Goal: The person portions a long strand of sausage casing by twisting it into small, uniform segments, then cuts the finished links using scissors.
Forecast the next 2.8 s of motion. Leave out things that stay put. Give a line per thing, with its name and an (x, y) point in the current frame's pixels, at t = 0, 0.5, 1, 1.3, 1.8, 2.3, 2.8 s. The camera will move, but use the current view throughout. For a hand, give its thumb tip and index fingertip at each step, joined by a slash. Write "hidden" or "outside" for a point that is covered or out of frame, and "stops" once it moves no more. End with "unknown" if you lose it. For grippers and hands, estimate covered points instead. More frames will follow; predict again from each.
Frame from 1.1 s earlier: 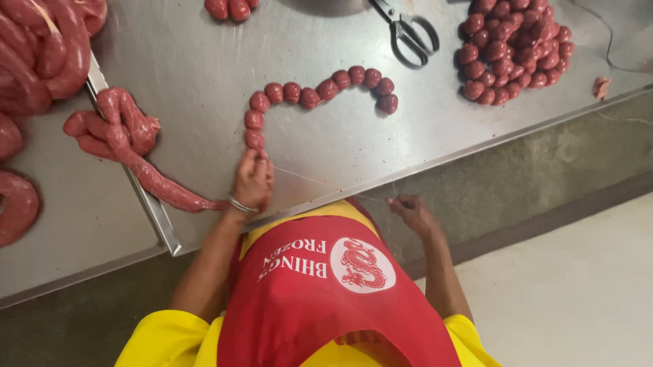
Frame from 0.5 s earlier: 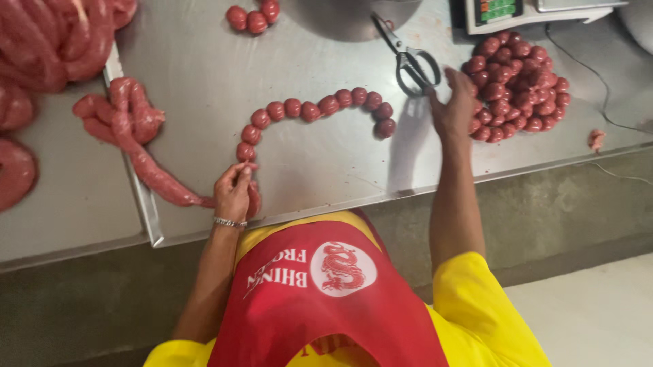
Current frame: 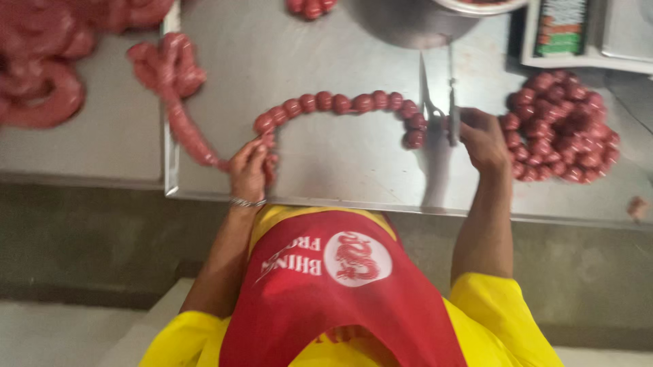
black-handled scissors: (441, 107) (336, 177) (305, 167) (329, 158) (414, 54) (436, 51) (436, 51)
chain of small round sausage links: (341, 103) (356, 103) (359, 99) (343, 100) (339, 100) (344, 114) (547, 113)
long unsegmented sausage strand: (175, 104) (177, 105) (182, 100) (178, 103) (169, 101) (180, 90) (177, 91)
left hand: (263, 147)/(269, 140) (277, 144)/(287, 144) (275, 152)/(286, 147) (273, 152)/(280, 159) (294, 165)/(296, 165) (298, 162)/(302, 162) (291, 157)/(298, 155)
right hand: (450, 122)/(447, 117) (351, 195)/(347, 186) (315, 187)/(323, 174) (333, 175)/(341, 162) (420, 72)/(430, 67) (343, 127)/(335, 97) (571, 107)/(587, 87)

